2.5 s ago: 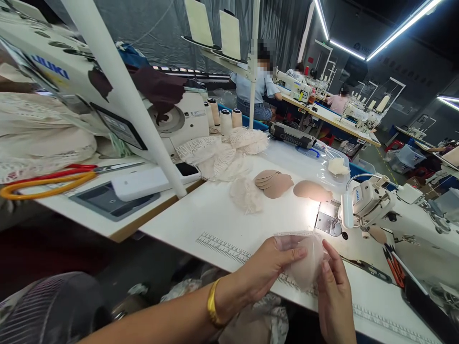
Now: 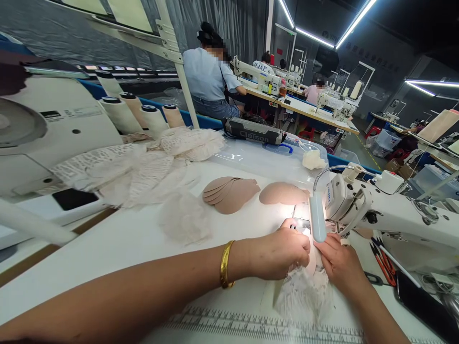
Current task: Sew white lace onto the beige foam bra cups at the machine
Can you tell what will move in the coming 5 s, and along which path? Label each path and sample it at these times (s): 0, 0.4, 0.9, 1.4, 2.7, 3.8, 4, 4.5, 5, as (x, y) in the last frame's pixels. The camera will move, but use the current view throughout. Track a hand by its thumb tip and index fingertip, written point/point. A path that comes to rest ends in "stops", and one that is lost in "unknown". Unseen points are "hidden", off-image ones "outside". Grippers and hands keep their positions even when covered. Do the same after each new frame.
beige foam bra cup with sheer lining: (314, 258) (312, 252) (310, 250) (312, 242) (317, 252) (313, 245) stops
white lace piece: (301, 294) (300, 283) (298, 274) (299, 258) (303, 247) (301, 222) (302, 220) stops
left hand: (292, 266)/(291, 274) (286, 252)/(288, 259) (276, 247)/(285, 251) (286, 236)/(297, 242) (286, 246)/(290, 253) (288, 233)/(299, 241) (291, 234)/(297, 242) (286, 236)/(300, 245) (299, 242)/(299, 246)
right hand: (327, 250)/(312, 247) (328, 248)/(313, 245) (325, 252)/(313, 256) (333, 241)/(324, 233) (334, 258)/(330, 267) (328, 244)/(324, 240) (331, 240)/(327, 237) (331, 242)/(328, 240) (327, 246)/(322, 241)

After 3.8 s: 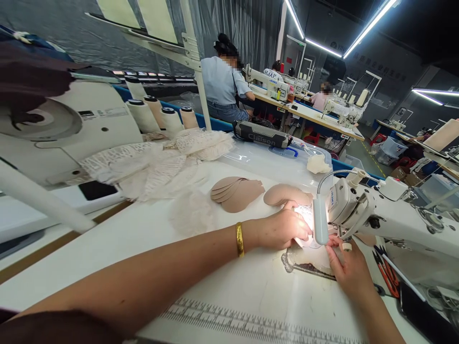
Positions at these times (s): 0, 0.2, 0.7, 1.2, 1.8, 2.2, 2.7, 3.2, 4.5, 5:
beige foam bra cup with sheer lining: (314, 248) (315, 250) (314, 250) (315, 248) (308, 232) (308, 215) stops
white lace piece: (303, 225) (305, 223) (305, 222) (304, 221) (301, 216) (299, 210) (292, 211) stops
sheer white mesh piece: (193, 213) (193, 213) (193, 213) (193, 213) (193, 213) (193, 213) (193, 213) (206, 221) (268, 274) (272, 293)
beige foam bra cup: hidden hidden hidden hidden hidden hidden (231, 202) (231, 202) (242, 196) (272, 260)
left hand: (290, 235)/(300, 244) (293, 236)/(298, 245) (288, 238)/(302, 247) (300, 244)/(300, 249) (297, 245)/(295, 253) (304, 233)/(303, 237) (243, 263)/(252, 239) (217, 211)/(204, 221) (220, 190)/(237, 185) (265, 247)/(264, 249)
right hand: (330, 248)/(326, 245) (333, 245)/(329, 242) (333, 247)/(330, 245) (328, 251)/(323, 246) (322, 256)/(313, 255) (324, 248)/(315, 242) (321, 258)/(316, 250) (300, 281)/(293, 273) (291, 256)/(289, 263) (307, 249)/(294, 252)

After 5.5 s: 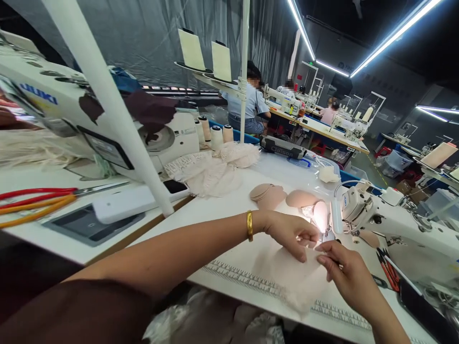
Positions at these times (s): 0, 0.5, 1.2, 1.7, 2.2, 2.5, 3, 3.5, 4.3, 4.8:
sheer white mesh piece: (298, 278) (309, 251) (306, 258) (306, 257) (310, 253) (311, 254) (311, 253) (311, 254) (311, 248) (288, 251)
beige foam bra cup: (307, 260) (313, 243) (315, 248) (316, 248) (319, 247) (319, 247) (319, 246) (319, 247) (316, 239) (306, 253)
left hand: (304, 263)/(309, 250) (303, 245)/(300, 251) (310, 243)/(306, 245) (314, 245)/(310, 247) (318, 239)/(314, 241) (319, 241)/(314, 243) (320, 238)/(315, 242) (321, 238)/(315, 243) (305, 234)/(313, 236) (289, 291)/(298, 319)
right hand: (320, 256)/(315, 255) (319, 250)/(309, 246) (330, 252)/(317, 250) (328, 252)/(318, 249) (331, 246)/(325, 247) (330, 246)/(325, 249) (331, 247)/(326, 252) (331, 248)/(326, 251) (322, 242)/(319, 236) (319, 255)/(326, 239)

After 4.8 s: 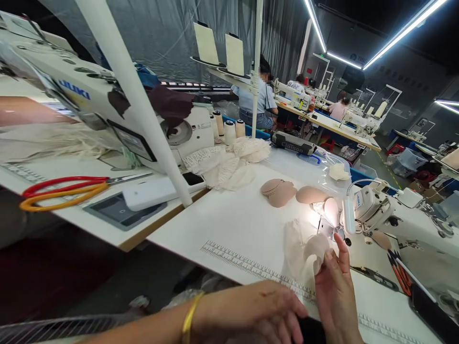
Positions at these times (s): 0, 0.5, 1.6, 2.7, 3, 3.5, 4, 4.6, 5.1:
sheer white mesh piece: (298, 247) (312, 271) (315, 269) (317, 266) (317, 266) (318, 263) hidden hidden hidden
beige foam bra cup: (316, 250) (317, 269) (322, 265) (323, 260) (324, 259) (323, 258) (330, 247) (334, 244) (334, 243)
white lace piece: hidden (290, 259) (301, 245) (302, 241) (304, 240) (304, 239) (318, 274) (325, 270) (325, 268)
left hand: (301, 287)/(309, 315) (307, 245)/(311, 246) (318, 237)/(319, 237) (321, 230)/(319, 235) (326, 238)/(325, 239) (328, 235)/(326, 238) (313, 251)/(314, 259) (320, 249)/(317, 252) (320, 247)/(318, 250)
right hand: (330, 254)/(336, 237) (326, 271)/(340, 249) (327, 264)/(338, 247) (334, 257)/(337, 247) (332, 259)/(338, 248) (324, 267)/(335, 248) (338, 241)/(330, 246) (346, 247)/(333, 242) (346, 247)/(333, 242)

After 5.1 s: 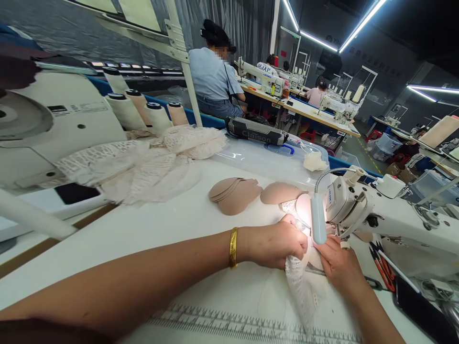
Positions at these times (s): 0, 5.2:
beige foam bra cup with sheer lining: (304, 207) (306, 190)
beige foam bra cup: (310, 250) (304, 219)
white lace piece: (299, 285) (296, 224)
left hand: (291, 260)/(288, 267) (310, 197)/(309, 193)

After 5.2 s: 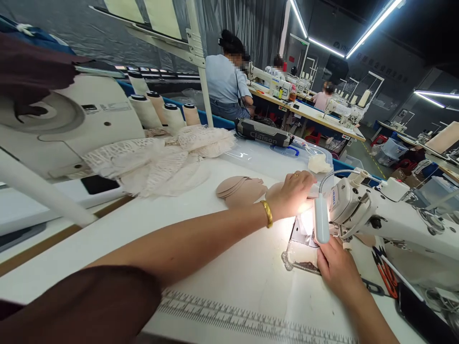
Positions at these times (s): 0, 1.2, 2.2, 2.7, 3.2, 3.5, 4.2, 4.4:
sheer cream fabric piece: hidden hidden (143, 139) (185, 173) (217, 199) (244, 287) (269, 245) (276, 252)
black thread snips: (374, 288) (374, 288) (374, 288) (374, 288) (352, 277) (323, 276) (350, 290) (366, 299)

